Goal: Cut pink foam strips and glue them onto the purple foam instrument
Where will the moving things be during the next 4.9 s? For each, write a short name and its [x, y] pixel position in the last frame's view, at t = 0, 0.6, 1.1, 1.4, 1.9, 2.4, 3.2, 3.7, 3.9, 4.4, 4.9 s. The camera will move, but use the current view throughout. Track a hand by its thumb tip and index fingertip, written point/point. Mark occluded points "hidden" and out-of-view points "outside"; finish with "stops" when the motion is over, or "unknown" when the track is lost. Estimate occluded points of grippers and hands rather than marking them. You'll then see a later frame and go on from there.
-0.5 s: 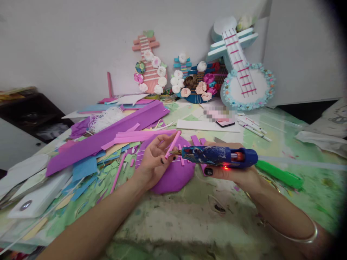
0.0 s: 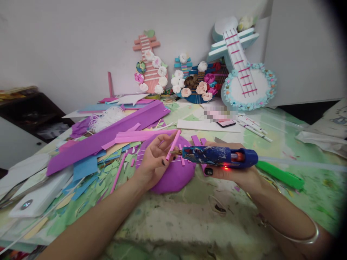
blue hot glue gun: [218, 156] [217, 157] [217, 150] [217, 148] [216, 149] [215, 146] [216, 144] [216, 142] [219, 141] [218, 142] [221, 140]
right hand: [203, 170]/[205, 166] [203, 172]/[208, 170] [203, 164]/[203, 160] [204, 163]/[208, 159] [204, 164]/[203, 156] [202, 160]/[200, 151] [203, 157]/[202, 150] [204, 154]/[201, 147] [205, 153]/[202, 144] stops

